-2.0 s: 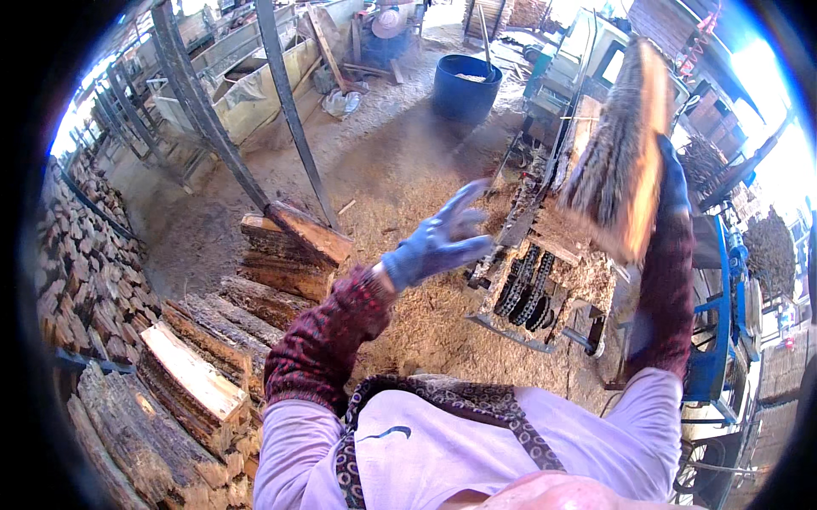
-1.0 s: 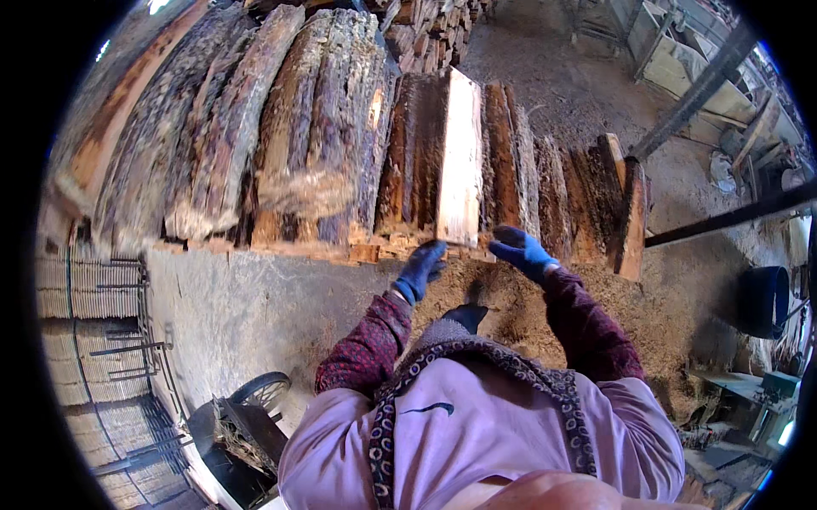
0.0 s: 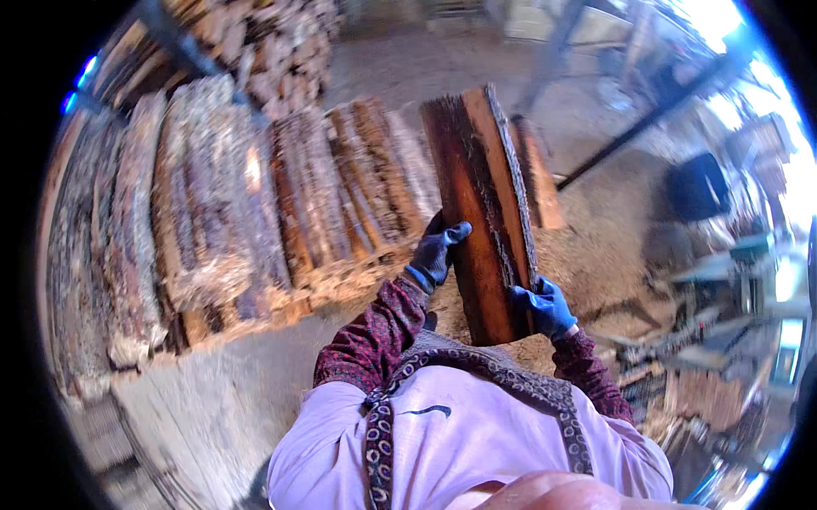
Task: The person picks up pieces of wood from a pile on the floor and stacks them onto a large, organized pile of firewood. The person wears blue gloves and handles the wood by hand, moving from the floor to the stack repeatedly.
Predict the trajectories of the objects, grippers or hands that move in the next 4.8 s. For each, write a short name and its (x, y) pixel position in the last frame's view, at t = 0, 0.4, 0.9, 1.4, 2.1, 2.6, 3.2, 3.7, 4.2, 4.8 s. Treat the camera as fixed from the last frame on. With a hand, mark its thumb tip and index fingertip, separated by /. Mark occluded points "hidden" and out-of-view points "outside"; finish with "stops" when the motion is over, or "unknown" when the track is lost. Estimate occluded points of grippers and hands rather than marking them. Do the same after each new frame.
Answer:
wide pale wood slab: (503, 191) (779, 356) (763, 329) stops
narrow orange-brown wood slab: (465, 217) (544, 200) (512, 243) (499, 202) (482, 158) stops
orange-faced bark slab bundle: hidden hidden hidden hidden hidden (377, 158) (381, 144) (391, 131) (465, 133) (627, 276)
left hand: (465, 227)/(467, 211) (557, 253)/(567, 233) (518, 294)/(520, 287) (520, 227)/(516, 221) (403, 312)/(393, 314) (369, 300)/(368, 295) (379, 282)/(372, 270) (396, 227)/(396, 227) (445, 130)/(474, 131) (627, 243)/(635, 249)
right hand: (515, 293)/(512, 279) (708, 386)/(734, 381) (767, 357)/(772, 354) (697, 389)/(697, 387) (565, 287)/(566, 278) (449, 246)/(449, 235) (412, 201)/(425, 197) (422, 176)/(433, 180) (487, 229)/(502, 210) (620, 307)/(625, 296)

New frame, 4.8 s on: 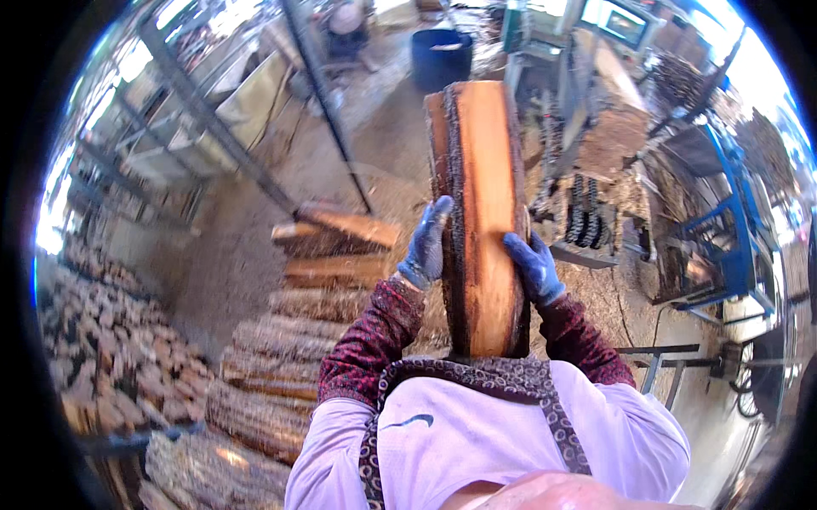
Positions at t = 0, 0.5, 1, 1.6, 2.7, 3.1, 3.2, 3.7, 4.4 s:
narrow orange-brown wood slab: (334, 270) (334, 270) (334, 270) (334, 270) (335, 216) (349, 214) (345, 214) (354, 218) (354, 218)
orange-faced bark slab bundle: (480, 217) (646, 69) (600, 83) hidden hidden hidden hidden hidden hidden
left hand: (448, 203)/(461, 194) (563, 172)/(562, 162) (410, 316)/(413, 312) (309, 360)/(283, 366) (303, 351)/(275, 361) (305, 351)/(276, 362) (303, 344)/(274, 355) (300, 343)/(272, 354) (404, 456)/(401, 457)
right hand: (507, 237)/(503, 224) (671, 69)/(658, 67) (642, 92)/(648, 87) (403, 218)/(401, 209) (358, 231)/(350, 209) (367, 235)/(366, 217) (366, 238)/(364, 220) (357, 337)/(352, 327) (365, 392)/(362, 397)

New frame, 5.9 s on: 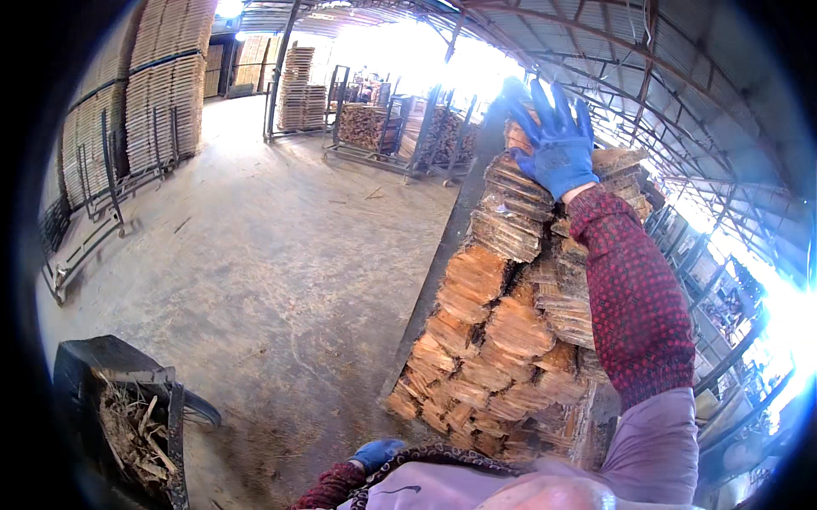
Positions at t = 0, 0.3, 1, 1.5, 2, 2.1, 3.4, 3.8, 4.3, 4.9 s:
broad golden bark-edged slab bundle: (523, 131) (525, 125) (612, 106) (600, 400) (492, 465) (500, 453) outside outside outside outside
left hand: (400, 449)/(404, 442) (388, 456)/(390, 446) (457, 408)/(474, 393) (573, 342)/(618, 338) (515, 449)/(527, 451) (534, 446)/(543, 450) outside outside outside outside
right hand: (516, 148)/(510, 95) (525, 140)/(511, 88) (651, 108)/(633, 10) outside outside outside unknown

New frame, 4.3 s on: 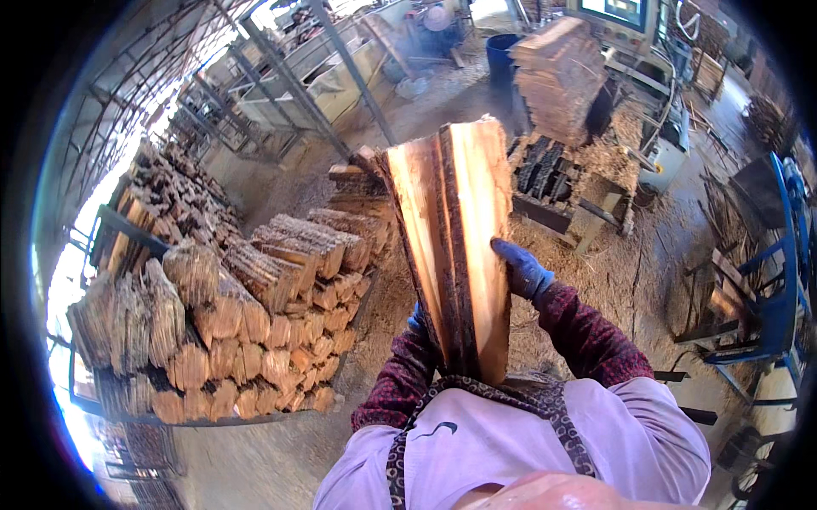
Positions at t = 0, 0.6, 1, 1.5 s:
broad golden bark-edged slab bundle: (453, 249) (435, 236) (468, 176) (491, 115)
left hand: (451, 289)/(464, 289) (421, 247)/(418, 228) (480, 200)/(442, 167) (463, 142)/(447, 131)
right hand: (492, 254)/(479, 247) (463, 216)/(463, 199) (481, 179)/(477, 173) (526, 116)/(523, 111)

